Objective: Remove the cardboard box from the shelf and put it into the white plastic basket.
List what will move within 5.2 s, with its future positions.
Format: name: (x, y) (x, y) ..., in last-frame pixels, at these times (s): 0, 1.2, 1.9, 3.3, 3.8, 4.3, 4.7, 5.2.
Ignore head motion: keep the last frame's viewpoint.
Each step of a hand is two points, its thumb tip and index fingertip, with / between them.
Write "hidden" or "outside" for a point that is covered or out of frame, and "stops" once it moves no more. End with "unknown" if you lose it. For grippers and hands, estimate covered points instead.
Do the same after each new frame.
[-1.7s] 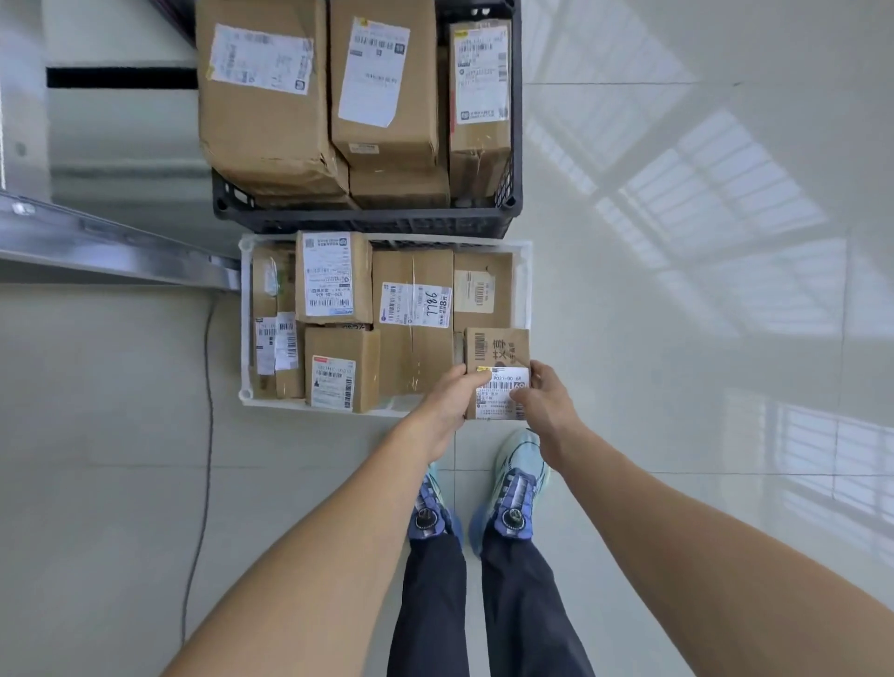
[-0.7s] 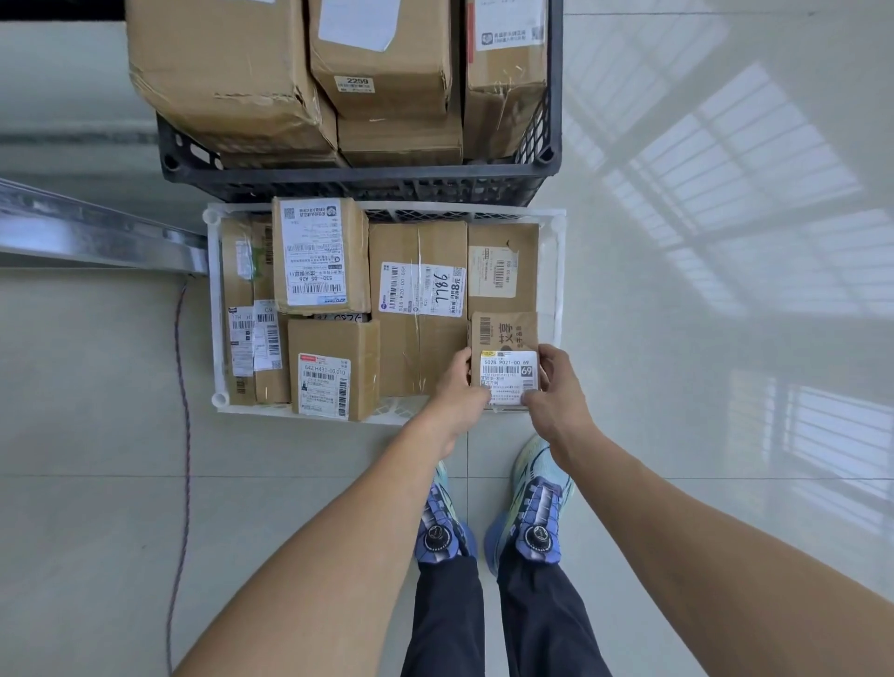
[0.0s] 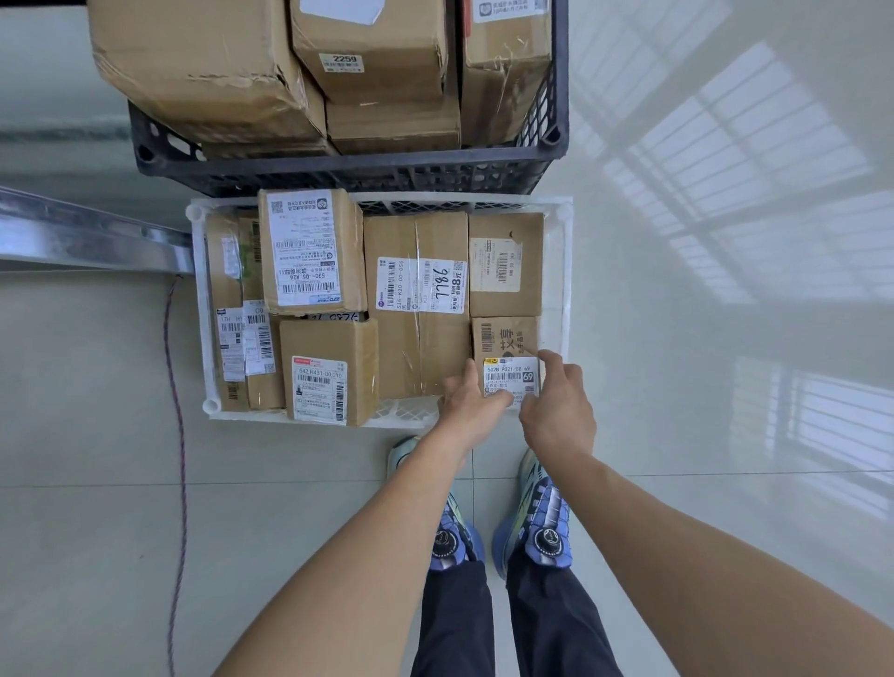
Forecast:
left hand: (508, 389)/(466, 355) (454, 217)/(406, 116) unknown
right hand: (536, 398)/(538, 355) (643, 221)/(662, 124) unknown

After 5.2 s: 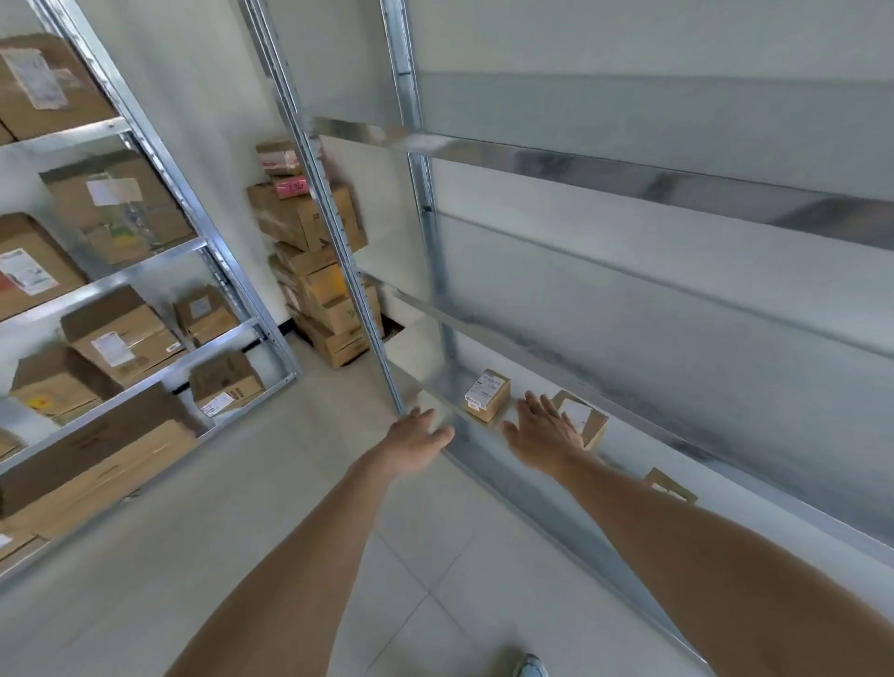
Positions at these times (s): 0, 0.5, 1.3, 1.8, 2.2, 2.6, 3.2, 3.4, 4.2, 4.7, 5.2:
narrow cardboard box with blue-marked label: (486, 395) (486, 395) (486, 395) (486, 395) (485, 391) (502, 401) (624, 535) (715, 676) outside outside hidden
left hand: (455, 423)/(434, 406) (448, 366)/(439, 364) (458, 356)/(458, 365) (474, 365)/(481, 382) (475, 362)/(483, 375) (486, 373)/(492, 383) (605, 491)/(620, 525) (697, 628)/outside outside outside unknown
right hand: (505, 418)/(522, 392) (487, 378)/(503, 369) (485, 362)/(494, 375) (498, 376)/(487, 387) (492, 368)/(495, 378) (507, 387)/(500, 395) (639, 539)/(616, 525) outside/(714, 672) outside unknown

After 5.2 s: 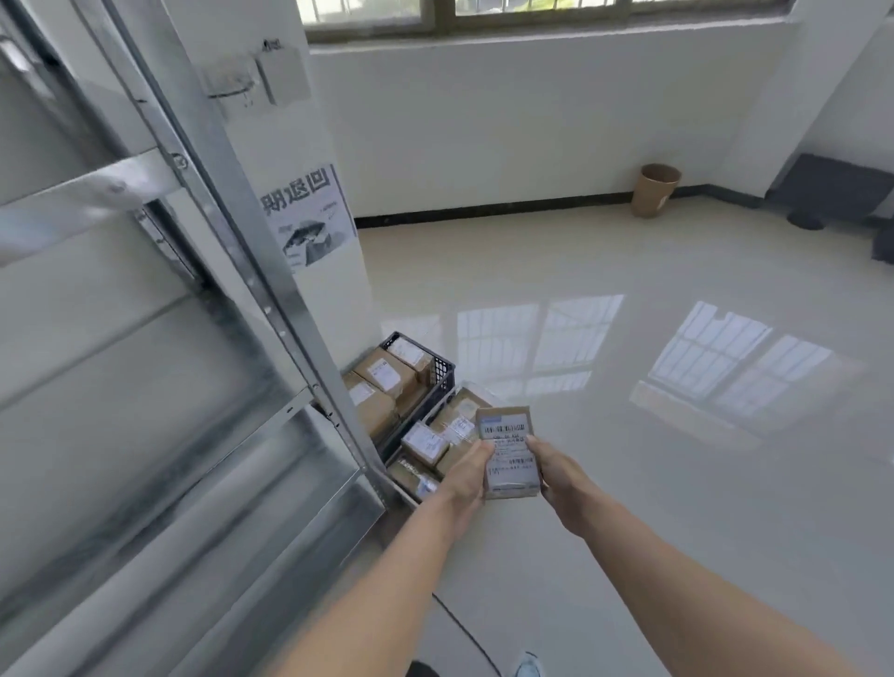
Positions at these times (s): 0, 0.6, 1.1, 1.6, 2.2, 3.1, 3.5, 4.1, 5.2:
narrow cardboard box with blue-marked label: (508, 452) (497, 364) (460, 349) (450, 387) (441, 411) stops
left hand: (492, 448)/(512, 449) (485, 360)/(501, 360) (452, 346)/(460, 342) (441, 379)/(438, 393) (444, 406)/(435, 416) (447, 418)/(449, 421) (434, 404)/(427, 412) (391, 307)/(369, 313) (422, 353)/(356, 376)
right hand: (526, 444)/(508, 447) (508, 358)/(497, 369) (463, 341)/(463, 358) (454, 378)/(455, 384) (450, 410)/(451, 409) (453, 421)/(448, 417) (443, 396)/(441, 393) (408, 292)/(400, 287) (396, 316)/(354, 296)

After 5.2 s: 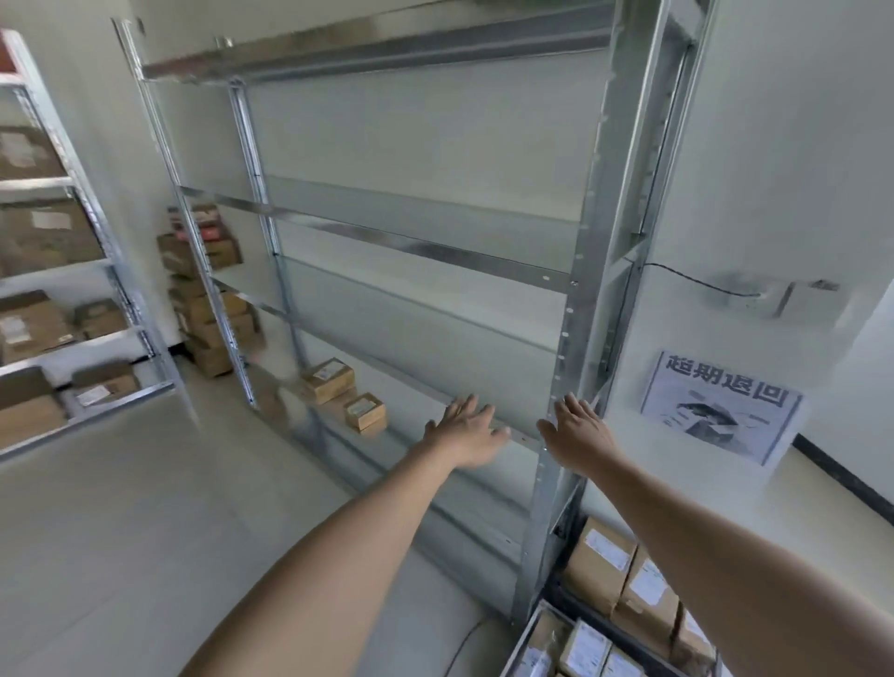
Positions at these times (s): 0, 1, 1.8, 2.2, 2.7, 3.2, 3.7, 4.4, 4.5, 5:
larger cardboard box with green tape: (328, 380) (328, 380) (328, 380) (328, 380) (328, 380) (328, 380) (317, 386) (307, 370) (304, 371) (280, 389)
left hand: (504, 425)/(487, 403) (244, 390)/(238, 385) (224, 340)/(224, 340) (225, 330)/(227, 336) (257, 327)/(259, 335) (288, 340)/(288, 345) (313, 362)/(318, 377) (296, 343)/(308, 359) (291, 344)/(303, 360) (269, 359)/(276, 373)
right hand: (541, 417)/(556, 398) (282, 381)/(300, 367) (249, 350)/(271, 340) (249, 341)/(270, 336) (286, 339)/(302, 345) (309, 353)/(320, 364) (324, 373)/(323, 382) (306, 363)/(313, 366) (298, 365)/(305, 370) (265, 380)/(277, 394)

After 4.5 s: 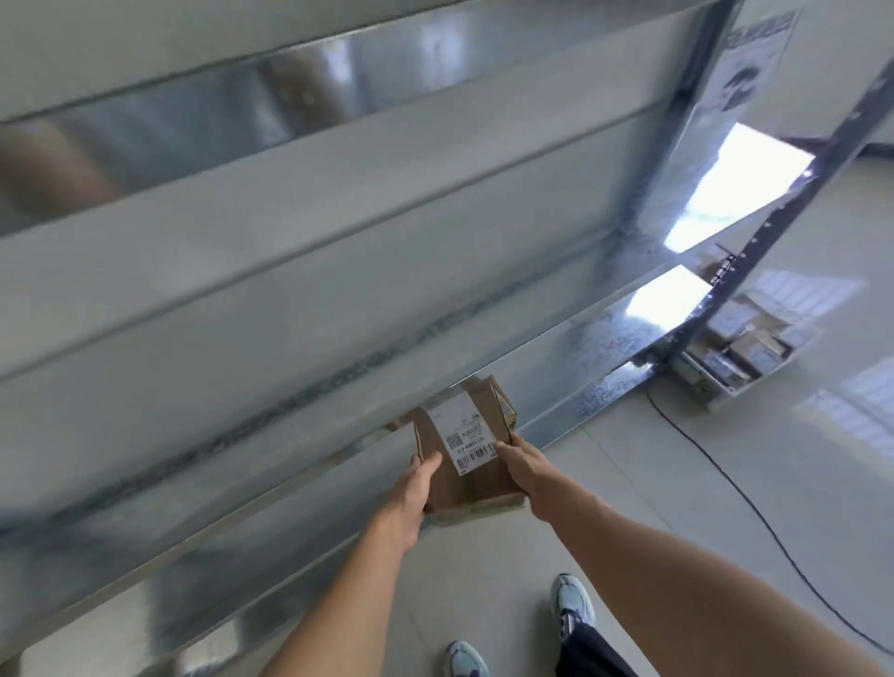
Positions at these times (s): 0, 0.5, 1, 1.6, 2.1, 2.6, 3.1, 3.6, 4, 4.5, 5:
larger cardboard box with green tape: (468, 451) (682, 467) outside outside outside outside outside outside (883, 226) (805, 276) (774, 296)
left hand: (448, 446)/(427, 450) (675, 452)/(664, 455) outside outside outside outside outside outside outside/(845, 240) (811, 269)/(781, 290) (783, 289)/(755, 309)
right hand: (495, 446)/(490, 441) (719, 472)/(703, 463) outside outside outside outside outside outside outside/(893, 223) (836, 278)/(811, 271) (804, 299)/(779, 292)

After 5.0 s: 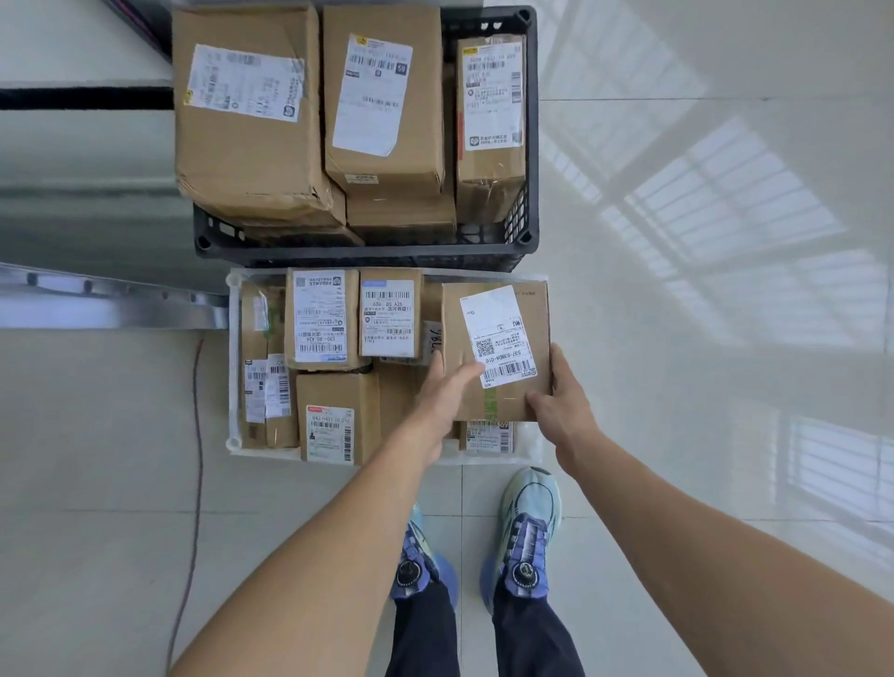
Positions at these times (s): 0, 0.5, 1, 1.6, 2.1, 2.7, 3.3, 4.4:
left hand: (489, 357)/(440, 345) (468, 353)/(424, 338) (483, 347)/(434, 329) (429, 351)/(387, 307) unknown
right hand: (536, 403)/(534, 347) (527, 389)/(532, 335) (526, 367)/(534, 327) (515, 339)/(519, 299) unknown

